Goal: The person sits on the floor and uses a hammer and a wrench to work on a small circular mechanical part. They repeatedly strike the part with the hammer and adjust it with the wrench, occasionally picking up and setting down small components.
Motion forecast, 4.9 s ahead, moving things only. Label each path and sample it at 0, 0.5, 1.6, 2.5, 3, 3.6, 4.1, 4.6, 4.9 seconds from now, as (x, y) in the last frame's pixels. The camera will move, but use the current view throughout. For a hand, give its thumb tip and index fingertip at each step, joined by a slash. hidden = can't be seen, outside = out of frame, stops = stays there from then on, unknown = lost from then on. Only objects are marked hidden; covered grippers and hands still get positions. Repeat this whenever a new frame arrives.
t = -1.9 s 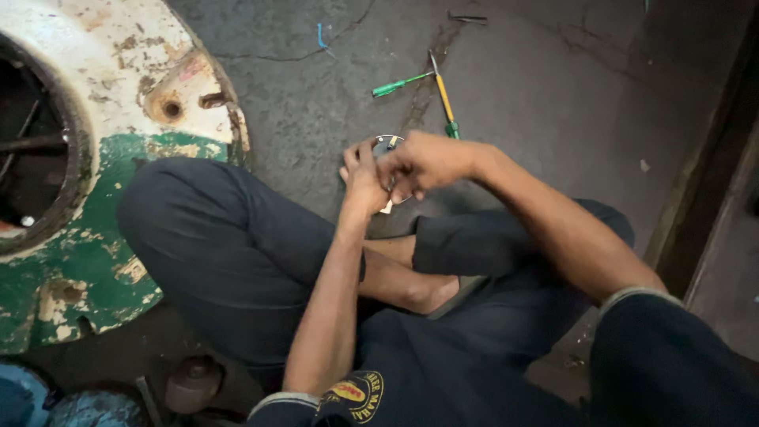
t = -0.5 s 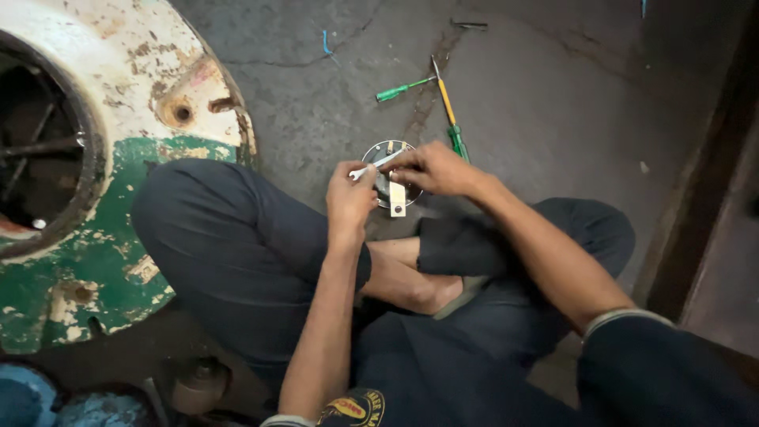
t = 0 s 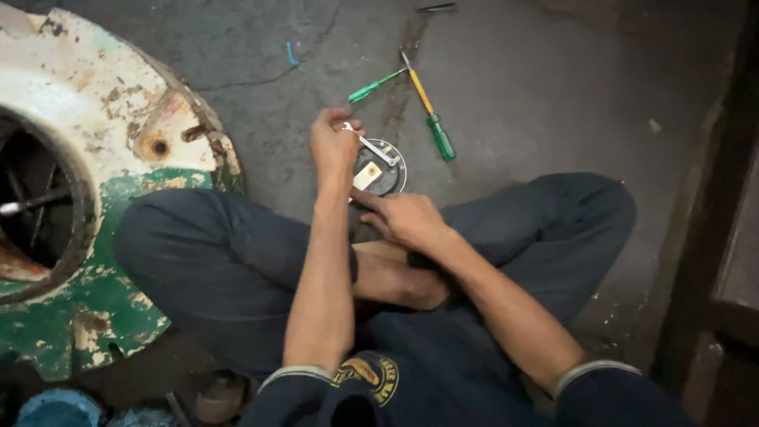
round metal horn with brass bracket: (375, 170) (366, 166) (373, 171) (375, 168) (379, 165) (386, 161) stops
small silver wrench: (370, 145) (423, 175) (392, 156) (373, 168) (456, 159) (433, 156) (431, 139) (427, 171) (433, 133)
left hand: (354, 129)/(350, 112) (434, 170)/(442, 158) (416, 233)/(420, 225) (371, 185)/(349, 154) (370, 138)/(383, 115) (402, 196)/(388, 131) (401, 195)/(390, 133) stops
right hand: (367, 217)/(348, 185) (367, 211)/(369, 202) (421, 179)/(429, 178) (377, 188)/(374, 155) (449, 176)/(449, 161) (433, 147)/(429, 158) (412, 155)/(423, 147) (418, 164)/(432, 173) (415, 156)/(433, 147)

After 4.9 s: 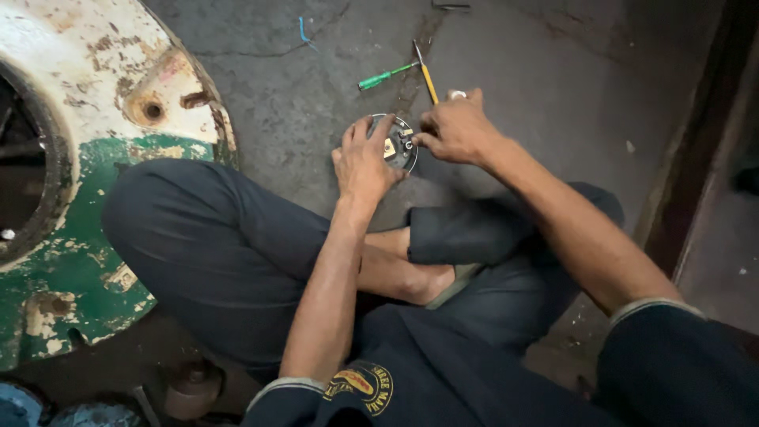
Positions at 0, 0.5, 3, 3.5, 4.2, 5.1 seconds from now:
round metal horn with brass bracket: (389, 146) (386, 150) hidden hidden (411, 134) (394, 133)
small silver wrench: (433, 121) (427, 149) hidden hidden hidden (440, 112)
left hand: (403, 177)/(390, 115) (403, 179)/(391, 117) (389, 164)/(376, 136) (401, 157)/(389, 132) (421, 150)/(414, 105) (410, 162)/(393, 105)
right hand: (415, 143)/(433, 135) (417, 149)/(429, 149) (335, 130)/(335, 122) (381, 131)/(379, 122) (424, 138)/(435, 138) (449, 98)/(455, 89)

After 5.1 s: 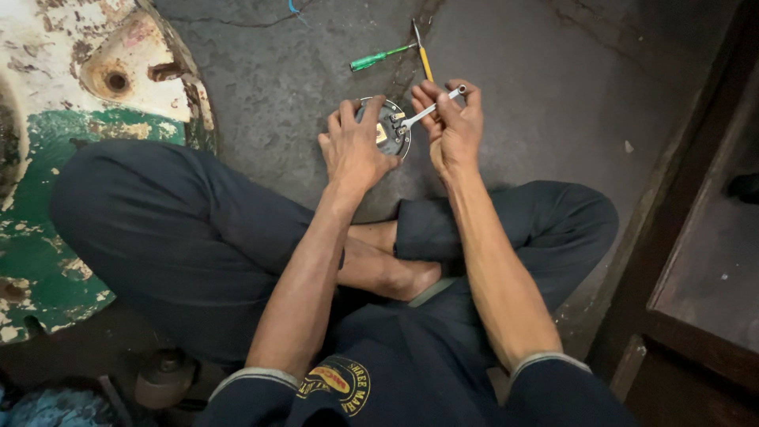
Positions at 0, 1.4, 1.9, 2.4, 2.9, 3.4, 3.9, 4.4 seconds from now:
small silver wrench: (433, 108) (408, 161) (441, 142) (428, 137) (431, 133) (435, 121) (433, 115) (430, 124)
right hand: (443, 93)/(451, 83) (406, 162)/(398, 169) (442, 148)/(430, 138) (427, 142)/(429, 136) (420, 127)/(432, 132) (424, 120)/(436, 128) (422, 121)/(429, 118) (417, 125)/(428, 126)

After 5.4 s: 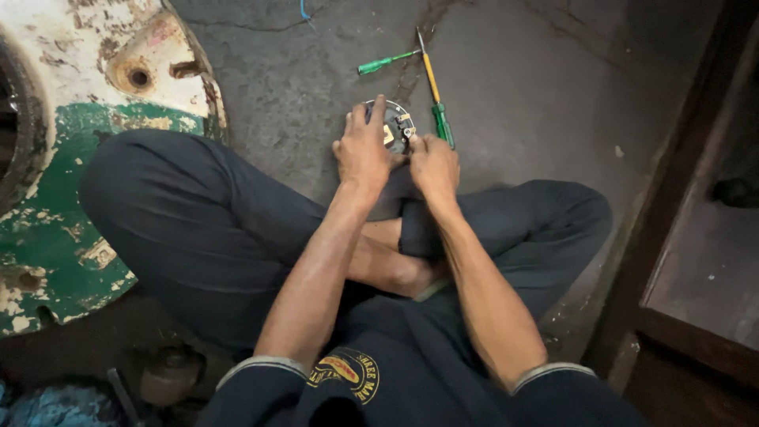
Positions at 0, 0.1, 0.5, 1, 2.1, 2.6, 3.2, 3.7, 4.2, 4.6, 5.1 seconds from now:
small silver wrench: (419, 148) (419, 148) (420, 147) (421, 146) (424, 140) (424, 140) (423, 139) (423, 140) (417, 144) (436, 143) (428, 135)
left hand: (403, 160)/(381, 96) (404, 161)/(381, 97) (406, 158)/(381, 97) (396, 165)/(382, 99) (393, 166)/(387, 98) (392, 166)/(386, 96) (394, 164)/(387, 96) (398, 160)/(384, 91) (414, 148)/(381, 95) (405, 161)/(381, 97) (405, 163)/(378, 98)
right hand: (415, 136)/(418, 149) (415, 137)/(417, 149) (416, 136)/(417, 150) (415, 135)/(424, 147) (411, 137)/(419, 140) (410, 134)/(418, 138) (412, 134)/(420, 139) (413, 130)/(419, 143) (414, 133)/(415, 148) (431, 132)/(435, 150) (429, 130)/(421, 141)

